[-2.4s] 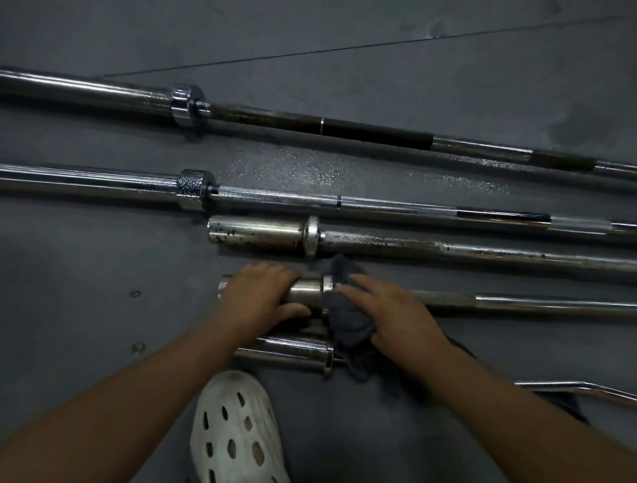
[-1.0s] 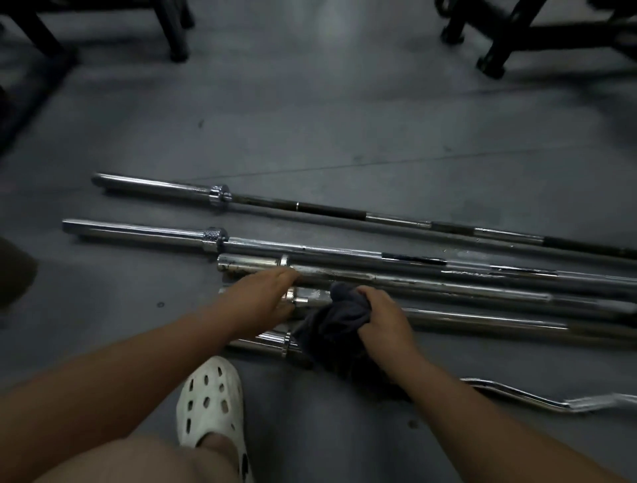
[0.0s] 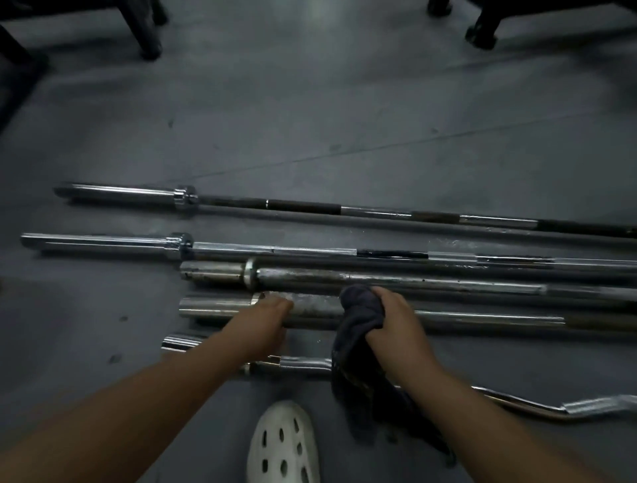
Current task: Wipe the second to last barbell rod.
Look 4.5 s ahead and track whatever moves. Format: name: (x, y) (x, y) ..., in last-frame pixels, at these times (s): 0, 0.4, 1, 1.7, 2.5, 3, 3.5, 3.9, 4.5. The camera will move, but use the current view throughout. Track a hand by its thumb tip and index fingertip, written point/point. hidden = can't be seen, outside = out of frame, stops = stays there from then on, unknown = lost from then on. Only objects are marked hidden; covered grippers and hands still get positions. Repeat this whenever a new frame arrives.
dark grey cloth: (363, 364) (351, 343) (394, 371) (402, 371) (409, 375) (425, 367) (412, 367) (415, 366) (421, 368)
short straight chrome barbell: (473, 319) (462, 321) (468, 324) (465, 329) (465, 329) (458, 325) (449, 332) (443, 332) (442, 335)
left hand: (280, 329)/(289, 307) (296, 338)/(294, 319) (316, 327)/(308, 321) (347, 332)/(334, 323) (367, 336)/(354, 329) (369, 328)/(351, 315) (351, 334)/(354, 322) (366, 326)/(365, 315) (384, 333)/(366, 326)
right hand: (372, 325)/(360, 297) (309, 320)/(316, 299) (391, 336)/(385, 308) (376, 326)/(372, 310) (397, 329)/(394, 311) (423, 321)/(422, 308) (383, 337)/(380, 316) (389, 340)/(384, 319) (426, 336)/(419, 318)

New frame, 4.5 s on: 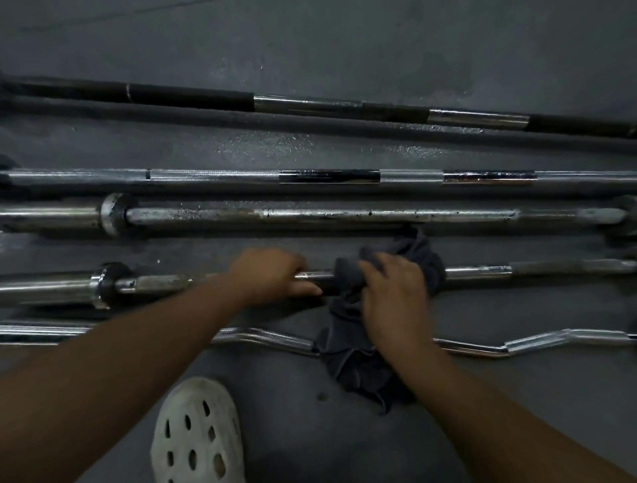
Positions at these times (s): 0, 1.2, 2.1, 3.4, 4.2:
dark grey cloth: (360, 329) outside (447, 359) (439, 340) (436, 339)
short straight chrome barbell: (390, 276) outside (404, 279) (386, 276) (387, 272)
left hand: (317, 288)/(296, 275) outside/(599, 461) (387, 314)/(383, 267) (392, 282)/(385, 267) (400, 284)/(389, 269)
right hand: (369, 289)/(363, 265) outside (467, 320)/(461, 279) (438, 284)/(442, 268) (463, 303)/(454, 269)

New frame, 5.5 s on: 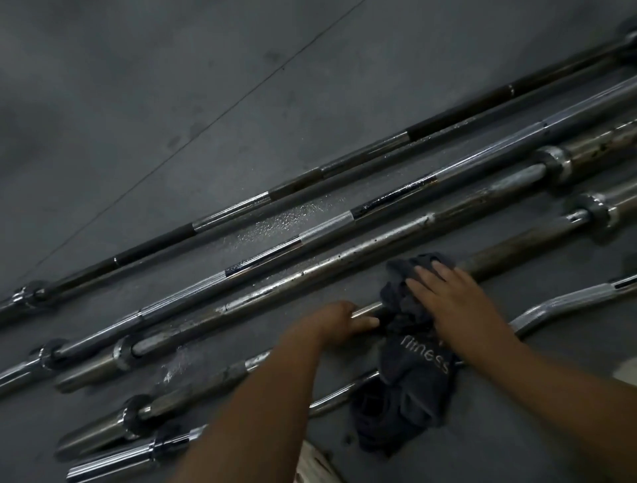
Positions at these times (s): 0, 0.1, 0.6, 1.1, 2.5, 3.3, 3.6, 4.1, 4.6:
dark grey cloth: (410, 359) (404, 362) (405, 366) (509, 449) (511, 329) (514, 325) (508, 324) (510, 325) (504, 322)
short straight chrome barbell: (353, 317) (354, 317) (352, 319) (370, 396) (338, 327) (340, 322) (335, 325) (338, 322) (343, 325)
left hand: (374, 318)/(357, 316) (375, 320)/(353, 312) (366, 318)/(350, 305) (441, 371)/(411, 320) (444, 294)/(429, 280) (468, 280)/(440, 274) (455, 286)/(440, 278) (470, 280)/(442, 268) (473, 293)/(449, 271)
right hand: (434, 311)/(413, 288) (416, 322)/(401, 298) (413, 314)/(390, 290) (573, 408)/(532, 332) (515, 289)/(491, 251) (559, 272)/(520, 241) (523, 284)/(479, 264) (544, 268)/(521, 237) (533, 274)/(496, 256)

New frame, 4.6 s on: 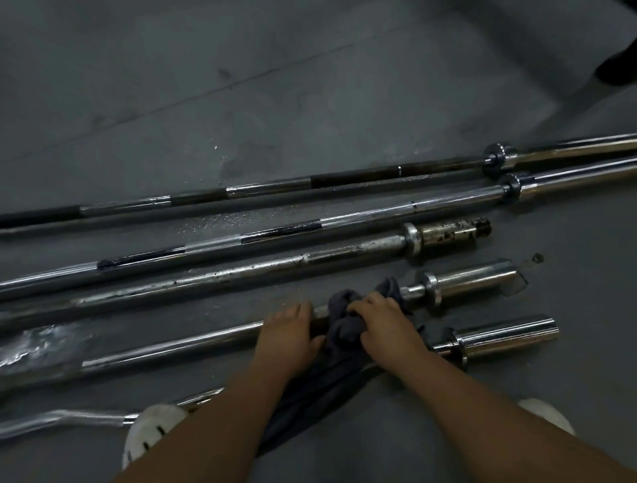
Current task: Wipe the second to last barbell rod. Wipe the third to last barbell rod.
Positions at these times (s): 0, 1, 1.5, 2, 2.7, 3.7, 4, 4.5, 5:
dark grey cloth: (333, 364) (397, 420) outside (481, 352) (406, 289) (427, 286) (417, 287) (429, 294) (429, 294)
short straight chrome barbell: (199, 341) (212, 354) stops
left hand: (321, 333)/(310, 309) (415, 376)/(423, 373) outside (404, 287)/(405, 215) (298, 284)/(302, 263) (317, 262)/(299, 269) (312, 261)/(296, 270) (305, 280)/(297, 273) (305, 274)/(288, 265)
right hand: (365, 325)/(345, 303) (415, 392)/(420, 310) unknown

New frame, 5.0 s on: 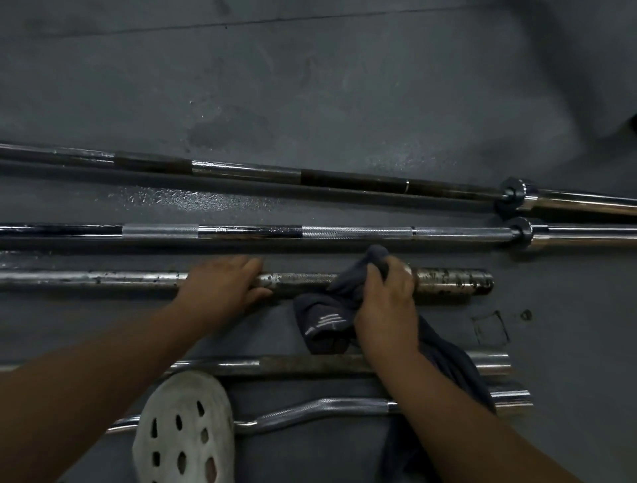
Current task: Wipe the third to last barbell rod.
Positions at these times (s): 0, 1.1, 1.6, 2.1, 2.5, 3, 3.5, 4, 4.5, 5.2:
dark grey cloth: (408, 349) (398, 341) (398, 350) (407, 352) (423, 352) (401, 352) (408, 354) (419, 353) (403, 352) (402, 361)
short rust-spotted barbell: (129, 279) (134, 286) (176, 300) (182, 297) (186, 297) (182, 300) (178, 302) (175, 300) stops
left hand: (271, 293)/(253, 277) (282, 284)/(263, 281) (335, 300)/(316, 290) (308, 306)/(303, 292) (313, 300)/(298, 292) (312, 310)/(300, 296) (304, 323)/(294, 297) (301, 308)/(280, 304) (293, 320)/(284, 293) (298, 292)/(288, 291)
right hand: (373, 300)/(374, 269) (318, 313)/(311, 265) (404, 317)/(401, 289) (395, 321)/(383, 285) (377, 327)/(368, 286) (399, 332)/(378, 292) (396, 330)/(391, 294) (363, 348)/(356, 308) (397, 326)/(397, 294) (397, 316)/(380, 284)

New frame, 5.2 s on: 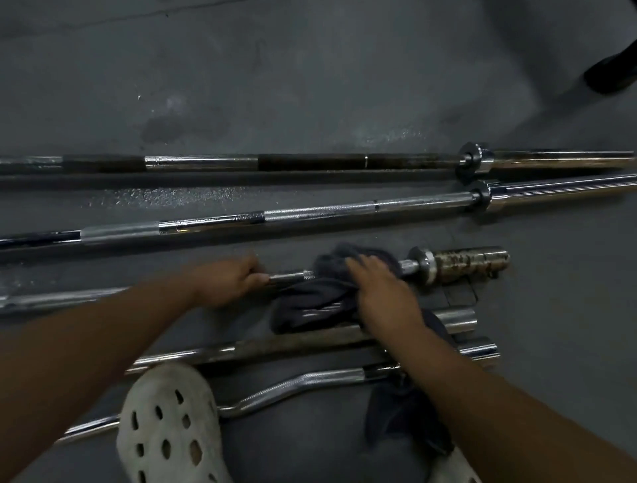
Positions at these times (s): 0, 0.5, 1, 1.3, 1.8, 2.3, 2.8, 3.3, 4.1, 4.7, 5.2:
dark grey cloth: (373, 329) (380, 318) (380, 322) (388, 330) (377, 325) (392, 323) (387, 322) (377, 320) (395, 323) (394, 327) (376, 333)
short rust-spotted barbell: (139, 292) (144, 285) (136, 290) (145, 283) (139, 283) (149, 282) (145, 284) (146, 285) (143, 285) (144, 286) (147, 290)
left hand: (266, 275)/(259, 275) (263, 278)/(256, 274) (256, 300)/(256, 289) (263, 286)/(244, 277) (270, 291)/(246, 271) (270, 279)/(250, 278) (265, 288)/(253, 278) (268, 289)/(248, 275) (269, 273)/(253, 267) (263, 277)/(254, 275) (268, 295)/(252, 284)
right hand: (366, 287)/(348, 258) (388, 290)/(382, 257) (348, 307)/(329, 277) (350, 291)/(336, 260) (379, 288)/(361, 258) (361, 288)/(361, 255) (294, 303)/(316, 257) (305, 303)/(292, 269) (350, 297)/(342, 262) (339, 298)/(333, 268) (354, 309)/(349, 272)

